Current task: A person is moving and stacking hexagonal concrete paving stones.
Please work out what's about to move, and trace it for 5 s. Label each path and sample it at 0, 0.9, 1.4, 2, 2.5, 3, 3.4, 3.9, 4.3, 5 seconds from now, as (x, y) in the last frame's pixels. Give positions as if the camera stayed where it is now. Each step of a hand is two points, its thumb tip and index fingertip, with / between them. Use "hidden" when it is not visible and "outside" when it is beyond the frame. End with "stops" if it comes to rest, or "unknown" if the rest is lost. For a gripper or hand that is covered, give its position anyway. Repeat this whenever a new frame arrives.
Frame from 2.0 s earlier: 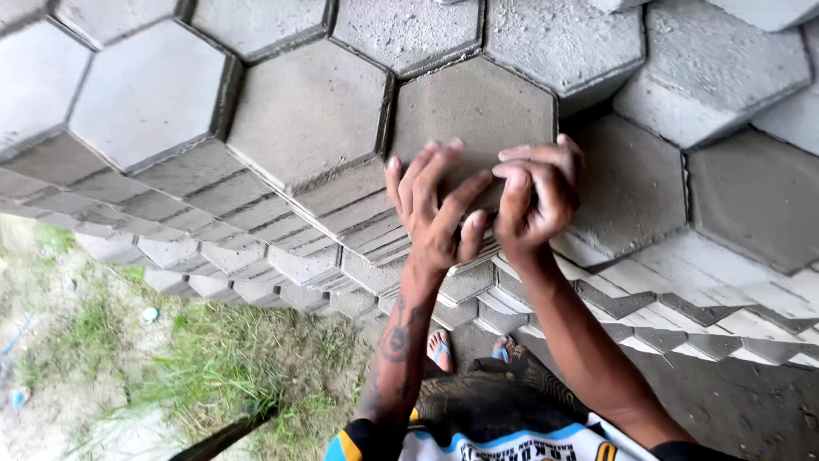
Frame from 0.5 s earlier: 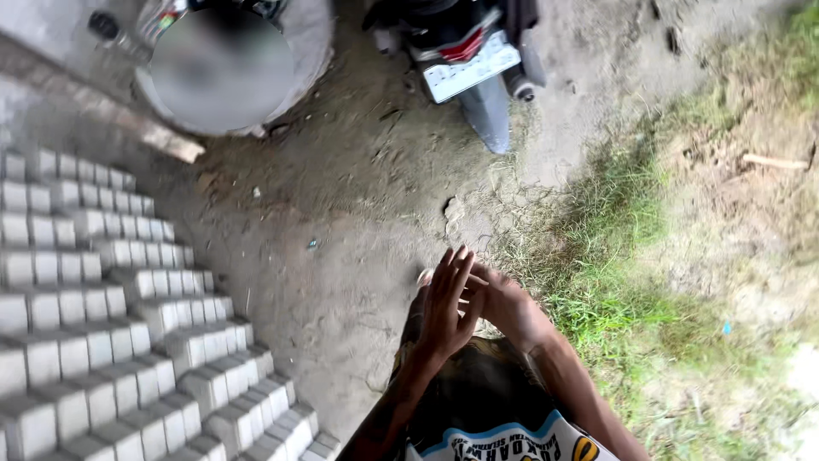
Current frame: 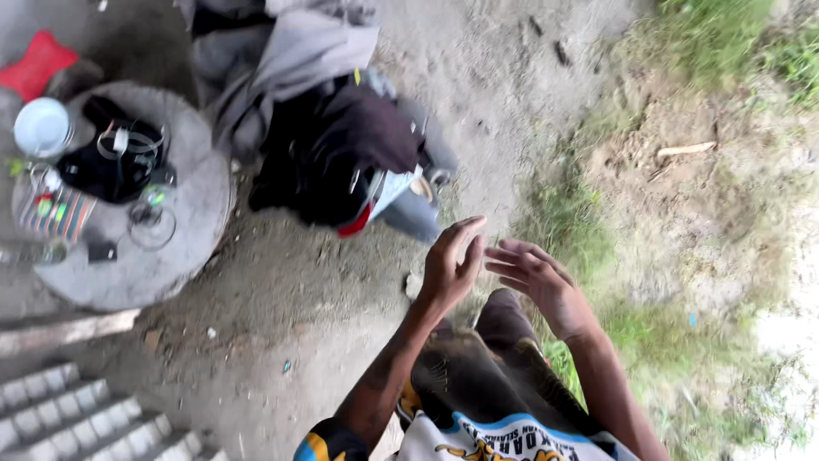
left hand: (481, 240)/(487, 223) outside outside outside outside outside outside outside outside outside
right hand: (525, 257)/(497, 246) outside outside outside outside outside outside outside outside outside

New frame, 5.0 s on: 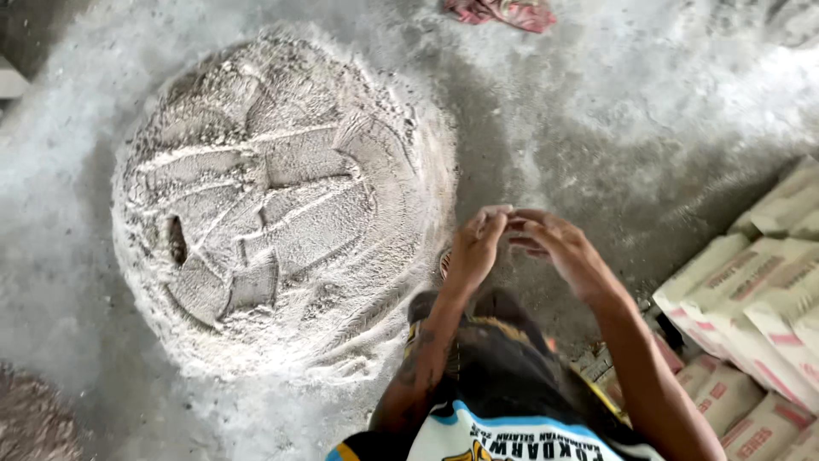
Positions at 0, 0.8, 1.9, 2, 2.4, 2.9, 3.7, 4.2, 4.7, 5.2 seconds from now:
left hand: (508, 211)/(506, 204) outside outside outside outside outside outside outside outside outside
right hand: (524, 221)/(513, 213) outside outside outside outside outside outside outside outside outside

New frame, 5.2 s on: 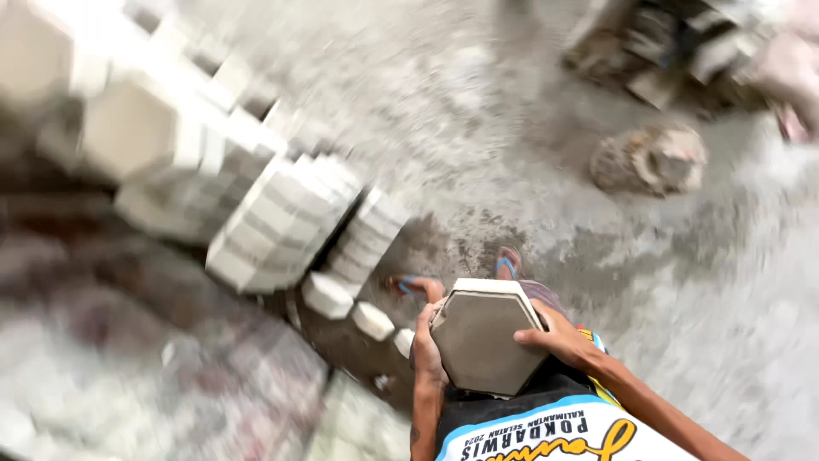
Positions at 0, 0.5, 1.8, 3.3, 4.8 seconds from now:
grey hexagonal concrete paver: (486, 337) (721, 350) outside outside outside
left hand: (430, 305)/(451, 298) (733, 284)/(723, 289) outside outside outside
right hand: (519, 330)/(510, 309) outside/(772, 346) outside outside outside

